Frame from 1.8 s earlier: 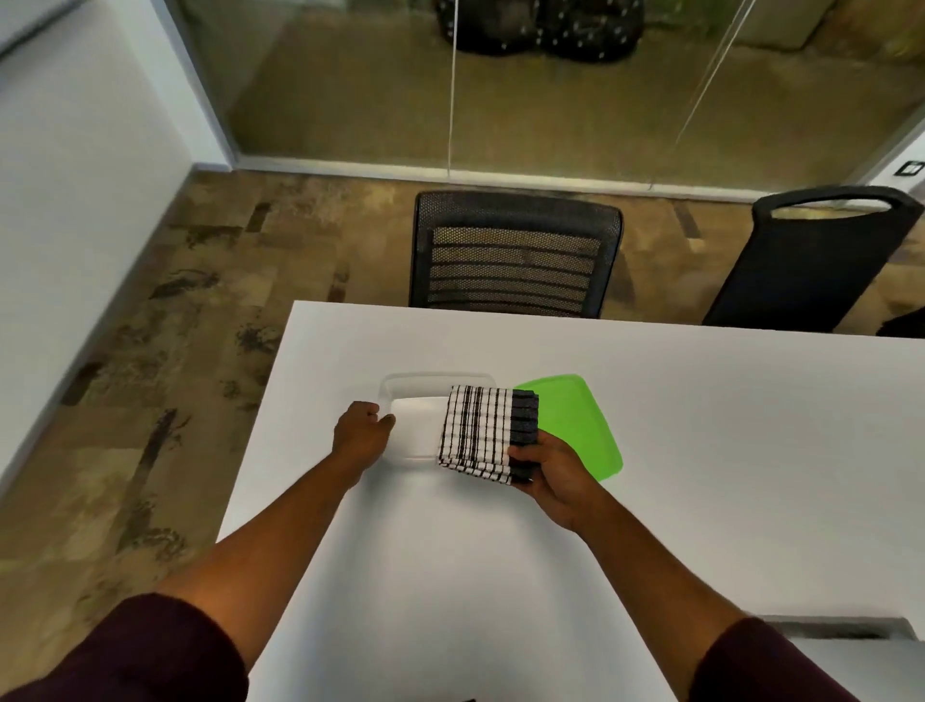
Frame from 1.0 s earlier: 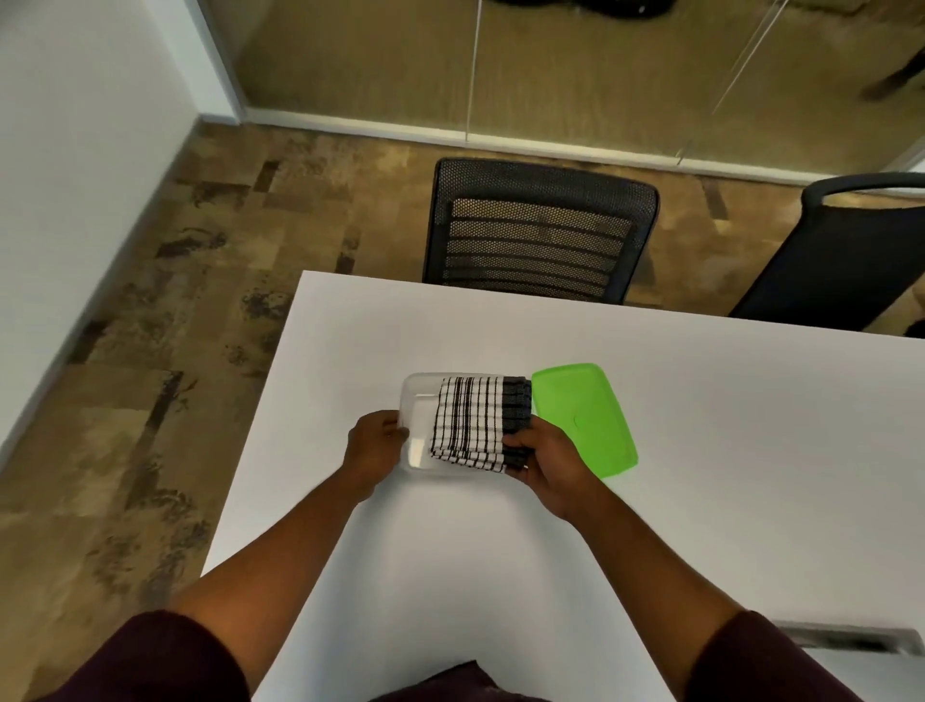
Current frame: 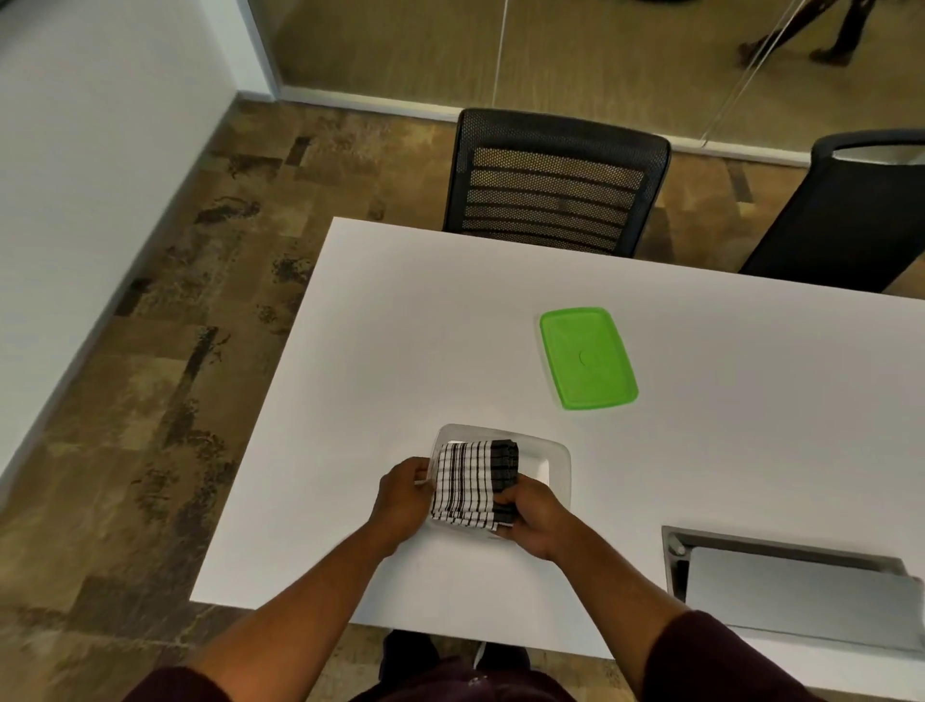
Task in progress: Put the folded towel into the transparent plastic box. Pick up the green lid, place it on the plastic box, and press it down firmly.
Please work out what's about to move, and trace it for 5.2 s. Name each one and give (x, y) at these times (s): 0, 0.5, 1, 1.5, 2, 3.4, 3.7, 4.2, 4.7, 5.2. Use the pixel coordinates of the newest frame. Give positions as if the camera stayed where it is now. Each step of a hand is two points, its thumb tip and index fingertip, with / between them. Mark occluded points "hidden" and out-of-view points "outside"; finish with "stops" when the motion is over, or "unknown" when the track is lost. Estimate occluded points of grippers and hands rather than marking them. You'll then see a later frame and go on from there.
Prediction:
green plastic lid: (588, 358) (588, 358) (588, 358) (588, 358) (588, 358) (585, 358) (592, 358) (583, 336) (518, 376) (508, 407)
left hand: (428, 483)/(437, 470) (434, 488)/(430, 485) (433, 491)/(428, 487) (434, 489)/(426, 485) (425, 456)/(420, 447) (581, 381)/(572, 383) (582, 370)/(567, 380) (529, 320)/(545, 348) (465, 338)/(510, 350) (482, 381)/(498, 378)
right hand: (498, 509)/(482, 483) (504, 501)/(502, 508) (485, 496)/(498, 471) (454, 534)/(452, 471) (501, 478)/(496, 473) (618, 397)/(637, 377) (641, 396)/(647, 375) (626, 387)/(634, 370) (589, 412)/(588, 390) (602, 423)/(604, 411)

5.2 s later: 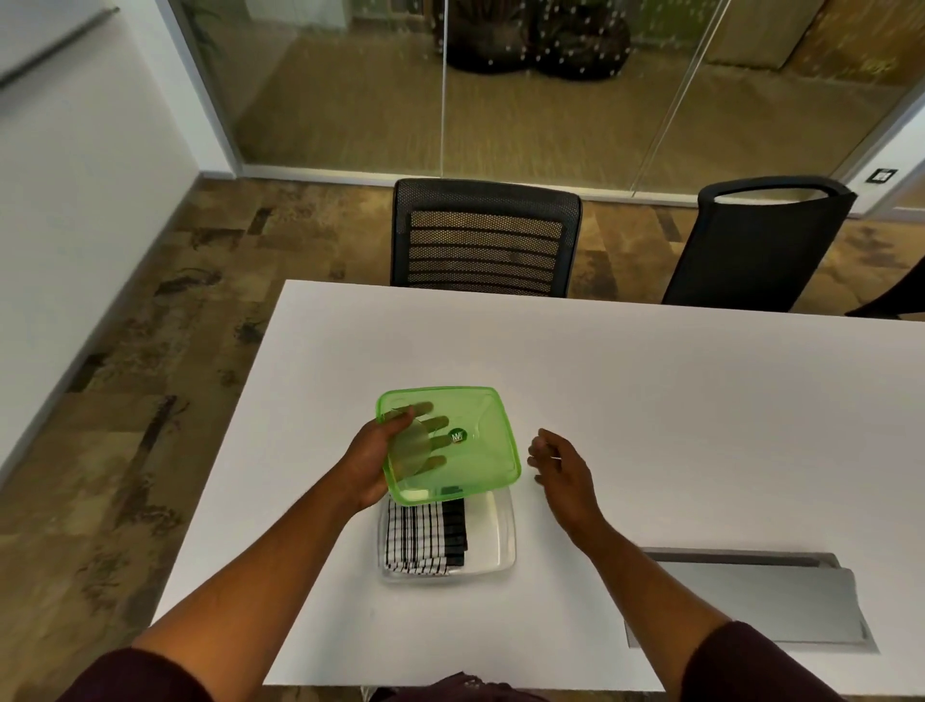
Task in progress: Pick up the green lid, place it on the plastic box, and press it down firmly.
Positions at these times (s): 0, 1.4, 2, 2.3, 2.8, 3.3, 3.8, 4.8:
green plastic lid: (449, 441) (442, 525) (445, 524) stops
left hand: (415, 417)/(433, 413) (383, 502)/(379, 504) (385, 499)/(382, 505) (386, 497)/(385, 501) (388, 499)/(385, 503) (386, 468)/(383, 489) (389, 471)/(384, 487) (390, 544)/(378, 567)
right hand: (533, 447)/(537, 436) (503, 509)/(511, 501) (507, 510)/(515, 504) (506, 511)/(512, 505) (502, 510)/(511, 509) (500, 466)/(500, 483) (498, 465)/(504, 478) (513, 535)/(518, 572)

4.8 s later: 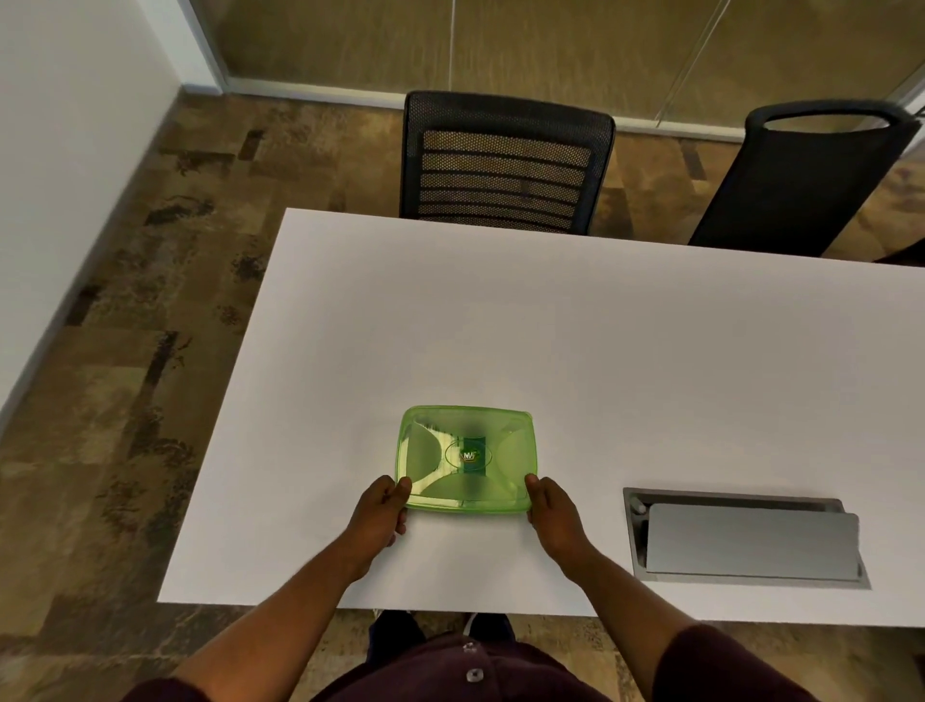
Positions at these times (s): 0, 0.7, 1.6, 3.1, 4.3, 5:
black and white checked towel: (445, 463) (445, 463) (445, 463) (445, 463) (473, 278) (486, 182)
transparent plastic box: (467, 463) (466, 435) (467, 432) (467, 432) (485, 327) (491, 250)
green plastic lid: (467, 459) (466, 429) (465, 428) (469, 427) (485, 322) (491, 246)
left hand: (408, 482)/(396, 503) (434, 464)/(399, 402) (447, 466)/(454, 377) (436, 482)/(425, 382) (439, 294)/(444, 324) (448, 219)/(457, 250)
right hand: (531, 476)/(534, 510) (488, 459)/(536, 396) (481, 468)/(467, 383) (478, 448)/(510, 376) (538, 321)/(530, 330) (538, 246)/(531, 255)

